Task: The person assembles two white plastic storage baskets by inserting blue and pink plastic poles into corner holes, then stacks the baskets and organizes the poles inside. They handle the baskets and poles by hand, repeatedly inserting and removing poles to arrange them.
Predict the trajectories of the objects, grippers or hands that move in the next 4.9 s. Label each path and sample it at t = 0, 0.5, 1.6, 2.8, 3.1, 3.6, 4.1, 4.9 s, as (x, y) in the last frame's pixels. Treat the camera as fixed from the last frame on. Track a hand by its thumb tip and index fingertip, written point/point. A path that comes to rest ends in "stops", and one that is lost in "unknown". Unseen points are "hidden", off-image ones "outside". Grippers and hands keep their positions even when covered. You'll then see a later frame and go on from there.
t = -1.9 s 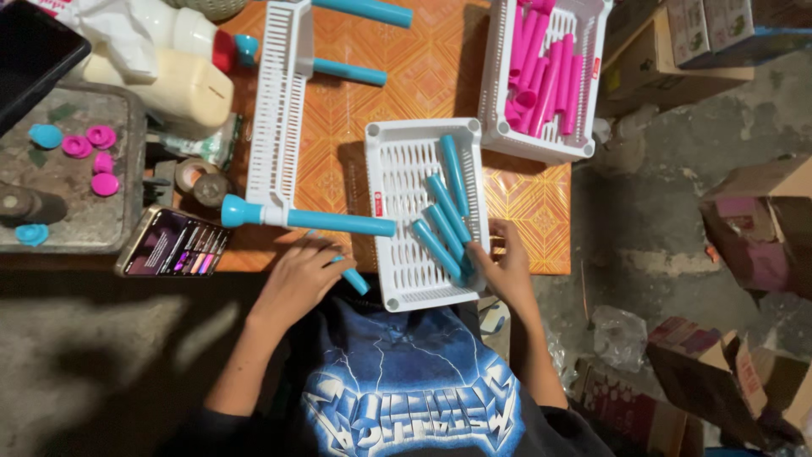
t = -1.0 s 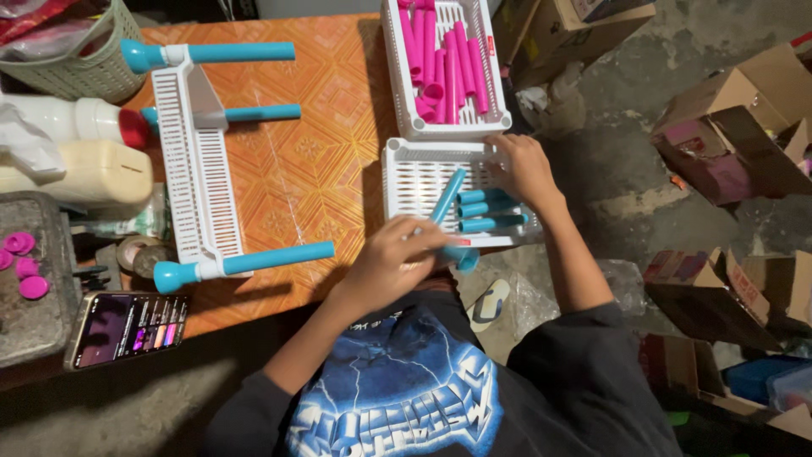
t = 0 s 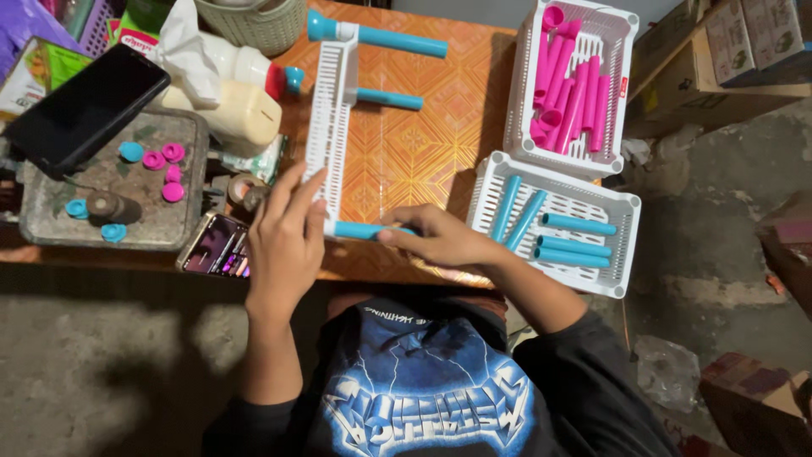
white slotted plastic basket: (330, 129) (408, 139) (437, 129) (433, 127) (433, 127) (433, 127) (406, 170) (399, 164)
blue plastic pole: (374, 232) (464, 240) (471, 251) (522, 212) (517, 221) stops
blue plastic pole: (402, 42) (402, 42) (402, 42) (402, 42) (402, 42) (402, 42) (481, 56) (489, 57)
blue plastic foot cap: (307, 226) (338, 234) (464, 202) (459, 191) (461, 185) (509, 254) stops
blue plastic foot cap: (321, 25) (321, 25) (321, 25) (321, 25) (321, 25) (321, 25) (406, 44) hidden
left hand: (319, 197)/(323, 170) (351, 210)/(345, 218) (499, 195)/(477, 199) (487, 175)/(469, 171) (484, 181)/(472, 170) (453, 121)/(444, 106) (409, 46)/(412, 16) (314, 39)/(313, 38)
right hand: (382, 237)/(378, 237) (471, 248)/(465, 244) (462, 264)/(487, 254) (515, 224)/(516, 229) (467, 201)/(470, 183) (583, 192)/(580, 187) (438, 41)/(446, 20) (436, 42)/(434, 43)

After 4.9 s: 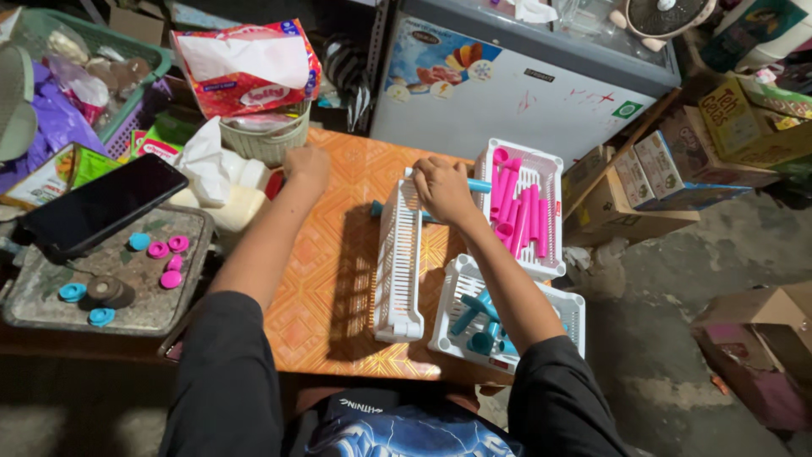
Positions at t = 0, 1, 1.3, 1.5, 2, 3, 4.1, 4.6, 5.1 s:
white slotted plastic basket: (401, 258) (403, 259) (402, 260) (404, 261) (406, 263) (429, 286) (436, 275) stops
blue plastic foot cap: hidden (359, 205) (356, 208) (357, 209) (357, 208) (321, 139) hidden hidden hidden
blue plastic foot cap: (377, 208) (375, 206) (372, 210) (374, 211) (373, 210) (381, 234) stops
blue plastic foot cap: hidden hidden hidden hidden hidden hidden (282, 200) (285, 203) (506, 311)
left hand: (316, 166)/(314, 165) (366, 211)/(360, 207) (369, 216)/(354, 213) (375, 219)/(355, 216) (376, 220)/(353, 219) (336, 135)/(334, 123) (318, 189)/(304, 180) (323, 207)/(321, 203) (524, 320)/(527, 301)
right hand: (417, 172)/(415, 173) (420, 173)/(418, 175) (419, 174)/(417, 176) (421, 175)/(418, 177) (421, 176)/(417, 178) (422, 195)/(420, 200) (526, 308)/(524, 292) (587, 348)/(585, 346) (553, 349)/(562, 332)

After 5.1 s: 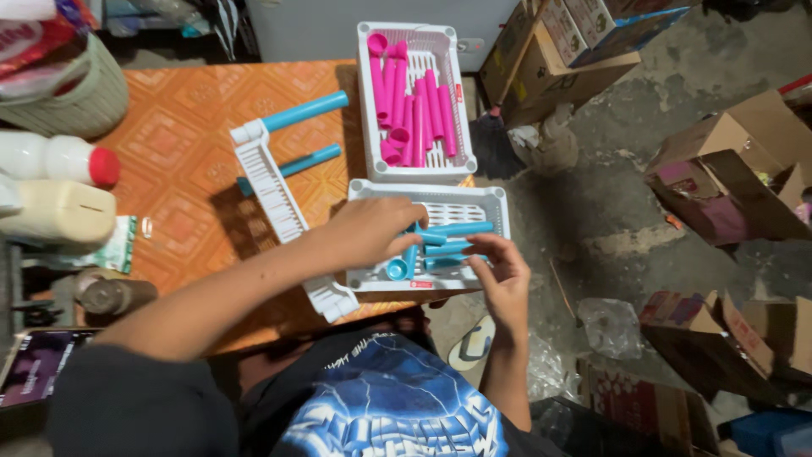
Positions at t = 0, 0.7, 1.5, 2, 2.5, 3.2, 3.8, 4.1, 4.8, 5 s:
white slotted plastic basket: (287, 218) (287, 218) (309, 213) (269, 217) (269, 217) (222, 232) (258, 257) (242, 272) (249, 226) (258, 221)
blue plastic pole: (306, 112) (306, 112) (306, 112) (306, 112) (306, 112) (306, 112) (420, 237) (420, 268) (421, 219) (423, 190)
blue plastic foot cap: (245, 185) (245, 185) (235, 176) (268, 226) (425, 229) (421, 247) hidden hidden hidden hidden
blue plastic foot cap: (414, 231) (374, 239) stops
left hand: (420, 242)/(422, 219) (208, 178)/(217, 193) (234, 182)/(229, 169) (296, 244)/(265, 223) (367, 251)/(336, 197) (188, 237)/(117, 189) (232, 239)/(194, 189) (210, 243)/(200, 184) (202, 229)/(193, 189) (257, 235)/(252, 197)
right hand: (469, 258)/(475, 238) (448, 227)/(440, 270) (384, 271)/(386, 270) (358, 274)/(350, 236) (414, 233)/(416, 212) (426, 210)/(431, 183) (414, 213)/(398, 231) (382, 283)/(418, 278) (403, 228)/(403, 204) (384, 239)/(357, 248)

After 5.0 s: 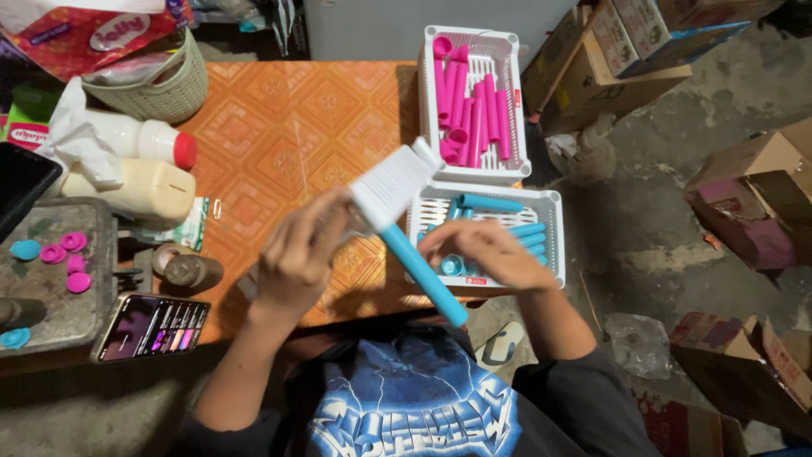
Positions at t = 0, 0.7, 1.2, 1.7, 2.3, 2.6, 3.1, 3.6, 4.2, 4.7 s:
white plastic basket with red label: (486, 236) (486, 236) (486, 236) (488, 233) (484, 275) (399, 230) (320, 215) (315, 225) (319, 225) (310, 164)
white slotted plastic basket: (349, 216) (340, 218) (290, 208) (298, 226) (307, 231) (299, 232) (289, 238) (281, 246) (300, 235) (298, 176)
blue plastic pole: (422, 274) (450, 242) (508, 209) (526, 252) stops
left hand: (332, 227)/(337, 192) (335, 217)/(362, 175) (240, 191)/(244, 174) (265, 212)/(256, 195) (265, 218)/(237, 195) (273, 267)/(252, 242) (294, 309)/(271, 273) (286, 304)/(248, 268) (324, 324)/(308, 315) (295, 257)/(291, 244)
right hand: (455, 243)/(422, 249) (436, 247)/(448, 237) (493, 223)/(503, 205) (543, 233)/(552, 230) (563, 281)/(555, 271) (486, 270)/(475, 267) (368, 288)/(361, 286) (350, 319)/(338, 332) (444, 278)/(432, 281) (463, 273)/(451, 273)

